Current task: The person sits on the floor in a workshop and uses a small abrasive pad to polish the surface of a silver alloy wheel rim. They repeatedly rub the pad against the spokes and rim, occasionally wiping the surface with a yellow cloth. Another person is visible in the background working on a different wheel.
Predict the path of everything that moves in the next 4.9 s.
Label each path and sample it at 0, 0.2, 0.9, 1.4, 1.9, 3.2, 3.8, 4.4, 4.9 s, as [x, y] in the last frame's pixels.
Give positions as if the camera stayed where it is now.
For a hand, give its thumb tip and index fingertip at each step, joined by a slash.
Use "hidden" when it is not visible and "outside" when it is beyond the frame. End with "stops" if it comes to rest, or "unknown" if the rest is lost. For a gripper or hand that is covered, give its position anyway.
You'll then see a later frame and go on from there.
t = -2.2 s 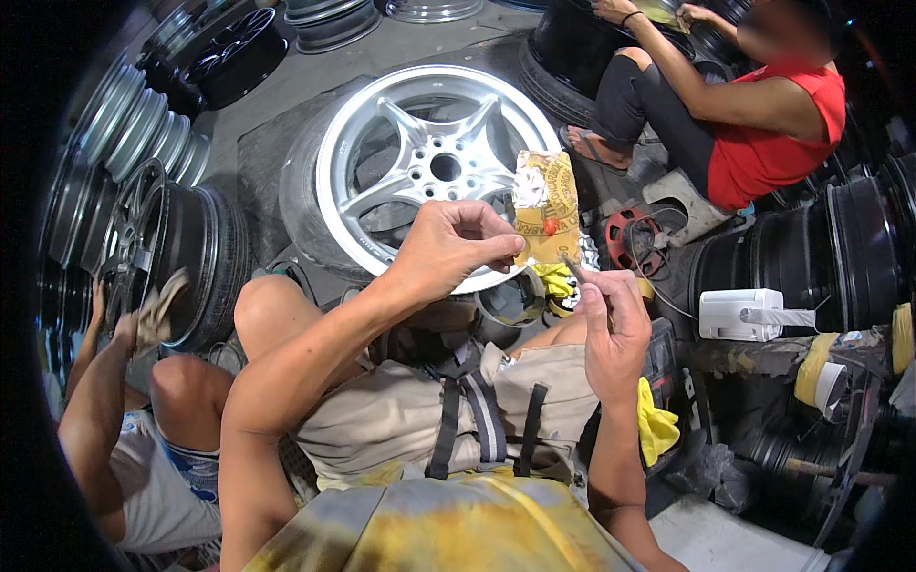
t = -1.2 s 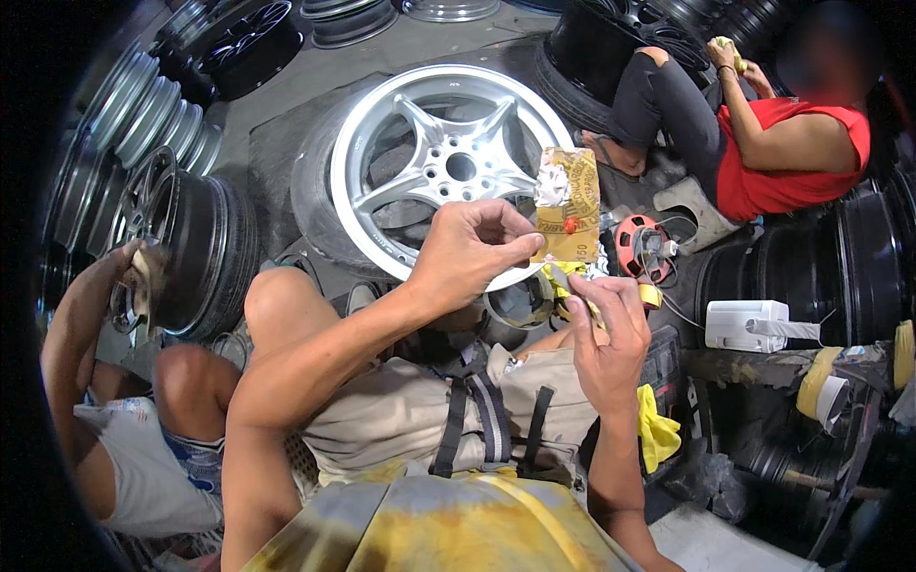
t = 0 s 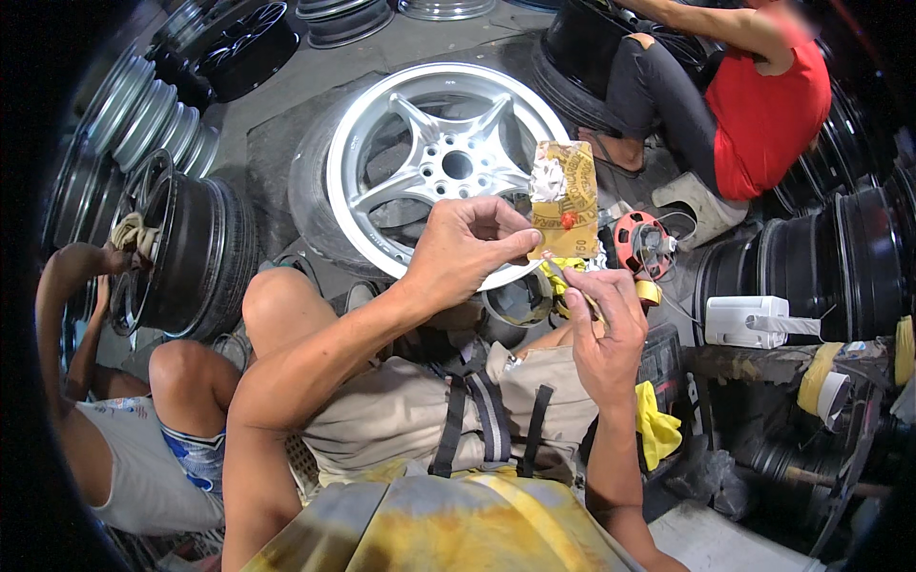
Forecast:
small metal putty blade: [558, 273] [584, 273] [555, 266] [557, 271] [558, 270] [572, 271] [557, 274] stops

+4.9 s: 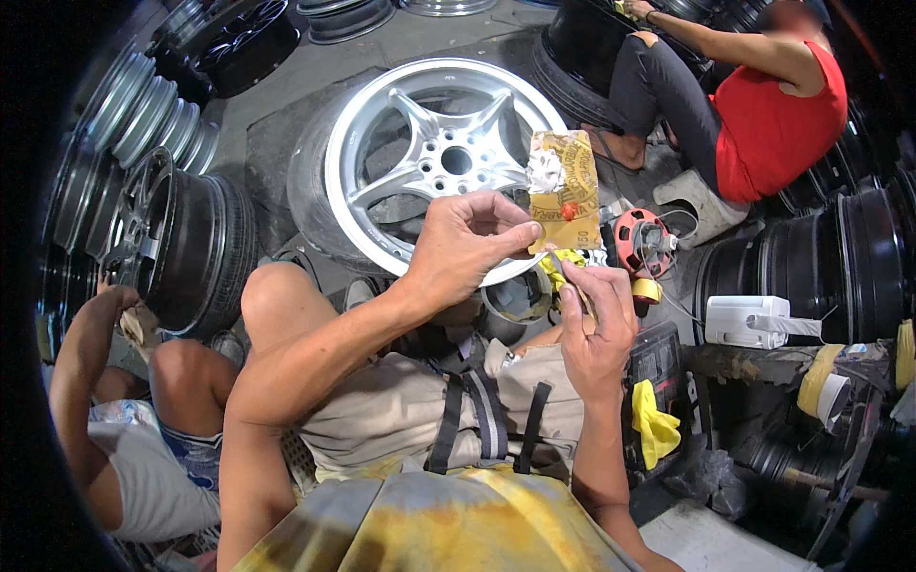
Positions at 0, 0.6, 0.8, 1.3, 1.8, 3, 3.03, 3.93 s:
yellow sandpaper piece with putty: [564, 192] [567, 193] [573, 198] [560, 197] [547, 216] [455, 108] [454, 108] [501, 305]
small metal putty blade: [558, 265] [567, 267] [574, 267] [562, 264] [587, 272] [471, 162] [469, 162] [452, 73]
left hand: [538, 230]/[533, 229] [541, 230]/[537, 230] [543, 235]/[539, 236] [532, 229]/[531, 234] [509, 233]/[503, 233] [432, 134]/[429, 141] [433, 133]/[429, 140] [434, 315]/[438, 306]
right hand: [570, 291]/[574, 268] [575, 290]/[577, 267] [574, 290]/[575, 269] [564, 290]/[575, 265] [594, 286]/[589, 278] [488, 182]/[480, 160] [489, 181]/[480, 158] [459, 83]/[461, 74]

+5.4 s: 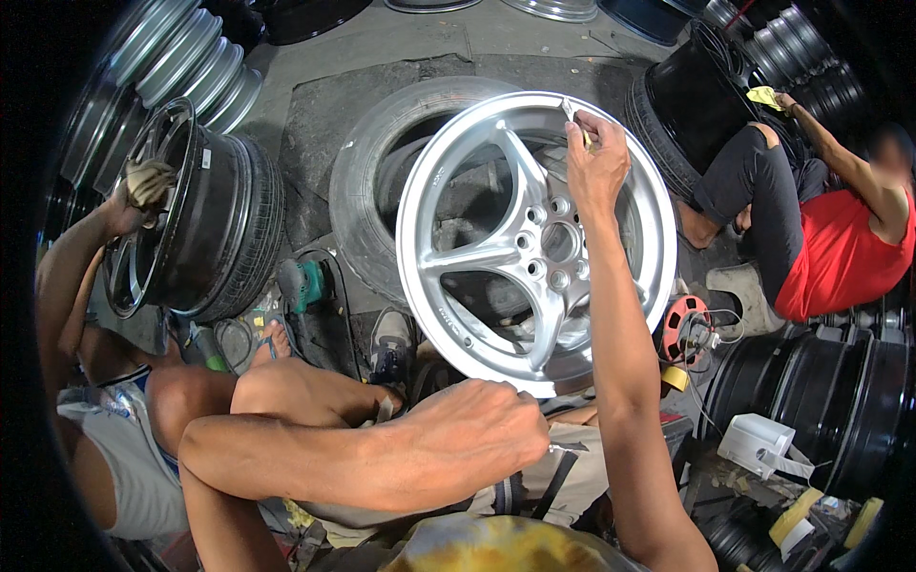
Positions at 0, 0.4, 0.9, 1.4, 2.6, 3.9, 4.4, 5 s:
small metal putty blade: [570, 112] [569, 112] [578, 108] [627, 116] [712, 235] [573, 81] [573, 82] [637, 272]
left hand: [492, 444]/[500, 432] [493, 442]/[501, 431] [498, 446]/[498, 441] [521, 487]/[515, 484] [522, 500]/[514, 497] [523, 500]/[523, 491] [528, 495]/[526, 491] [514, 497]/[522, 490]
right hand: [576, 126]/[582, 118] [576, 127]/[579, 119] [582, 121]/[581, 117] [642, 126]/[637, 120] [725, 243]/[724, 237] [586, 78]/[575, 67] [587, 80]/[574, 66] [669, 120]/[668, 109]

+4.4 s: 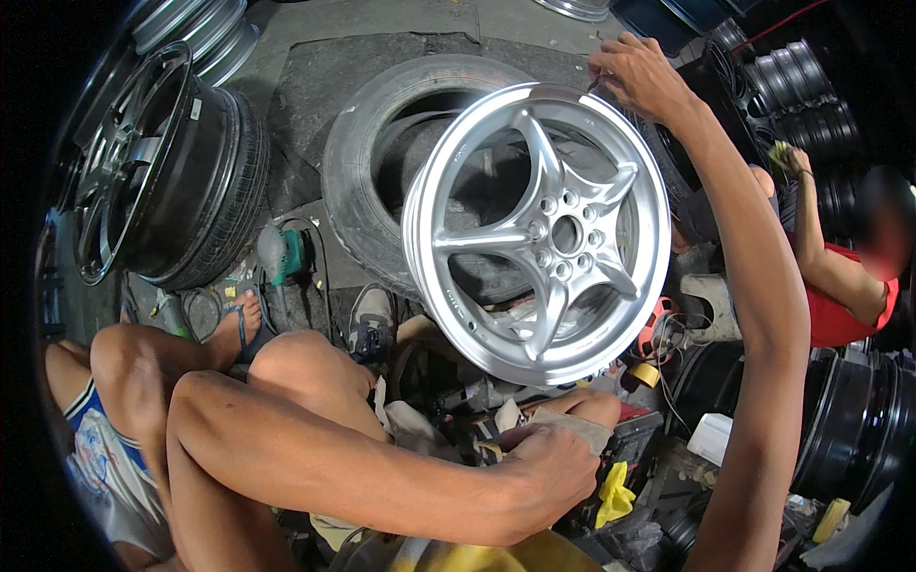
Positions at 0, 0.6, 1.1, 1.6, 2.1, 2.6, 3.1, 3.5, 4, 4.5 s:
yellow sandpaper piece with putty: hidden hidden hidden hidden hidden hidden hidden [481, 148] [474, 213] [537, 115]
small metal putty blade: [595, 82] [628, 272] [628, 381] [623, 376] [621, 376] [625, 376] [625, 377] [625, 378] [672, 292] [629, 339]
left hand: [532, 484]/[529, 480] [518, 486]/[526, 479] [515, 484]/[514, 483] [519, 475]/[518, 476] [515, 475]/[518, 473] [513, 474]/[510, 475] [503, 465]/[503, 460] [435, 169]/[426, 166] [440, 233]/[432, 226] [517, 125]/[499, 121]
right hand: [610, 82]/[599, 67] [681, 134]/[682, 124] [632, 385]/[631, 384] [628, 383]/[629, 381] [625, 382]/[628, 381] [629, 383]/[630, 381] [633, 383]/[634, 383] [636, 380]/[634, 377] [668, 278]/[650, 288] [624, 329]/[601, 348]

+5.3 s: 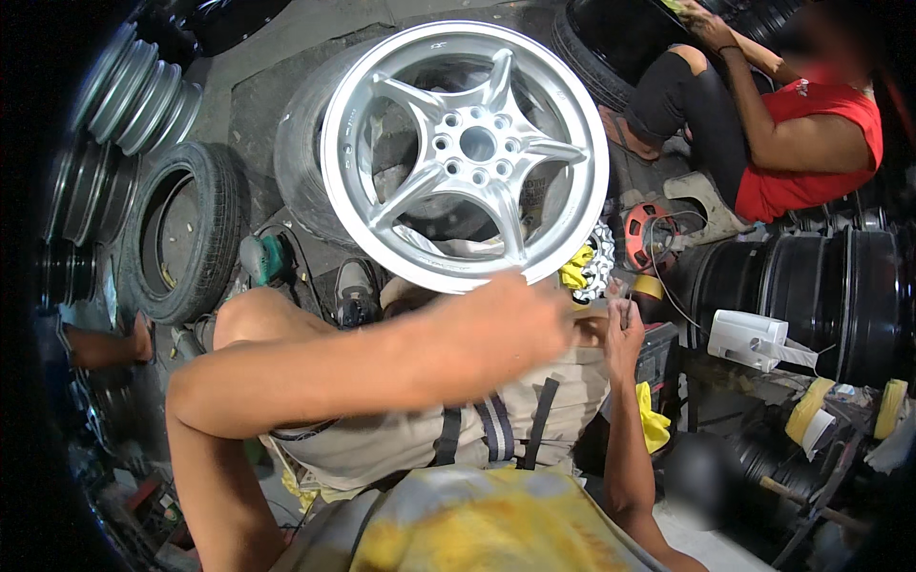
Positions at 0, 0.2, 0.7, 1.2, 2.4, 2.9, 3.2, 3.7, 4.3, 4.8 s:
small metal putty blade: [618, 296] [608, 314] [609, 315] [611, 303] [609, 311] stops
left hand: [521, 340]/[523, 335] [510, 403]/[508, 394] [506, 406]/[504, 396] [507, 394]/[506, 385] [501, 361]/[506, 355] [496, 359]/[500, 353] [494, 362]/[501, 354] [497, 363]/[497, 360] stops
right hand: [615, 302]/[611, 309] [605, 315]/[609, 317] [604, 308]/[608, 311] [602, 310]/[608, 311] stops

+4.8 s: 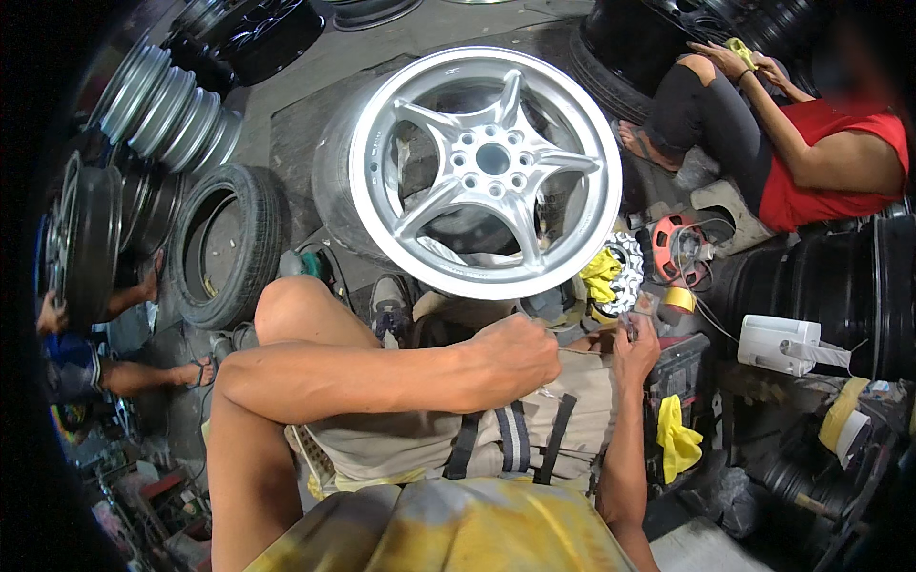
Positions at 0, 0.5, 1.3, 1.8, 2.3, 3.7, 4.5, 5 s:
yellow sandpaper piece with putty: hidden hidden hidden hidden [559, 316] [532, 222] [708, 332] [688, 362]
small metal putty blade: [633, 323] [633, 323] [634, 323] [633, 321] [629, 322] [625, 299] [737, 361] hidden
left hand: [519, 370]/[515, 368] [519, 367]/[520, 366] [521, 366]/[517, 364] [515, 343]/[518, 334] [508, 305]/[512, 289] [505, 272]/[501, 270] [482, 308]/[481, 327] [536, 301]/[529, 307]
right hand: [624, 323]/[631, 319] [625, 325]/[632, 319] [625, 324]/[632, 319] [624, 326]/[631, 317] [620, 324]/[628, 316] [593, 278]/[588, 267] [725, 350]/[719, 352] [706, 377]/[705, 376]

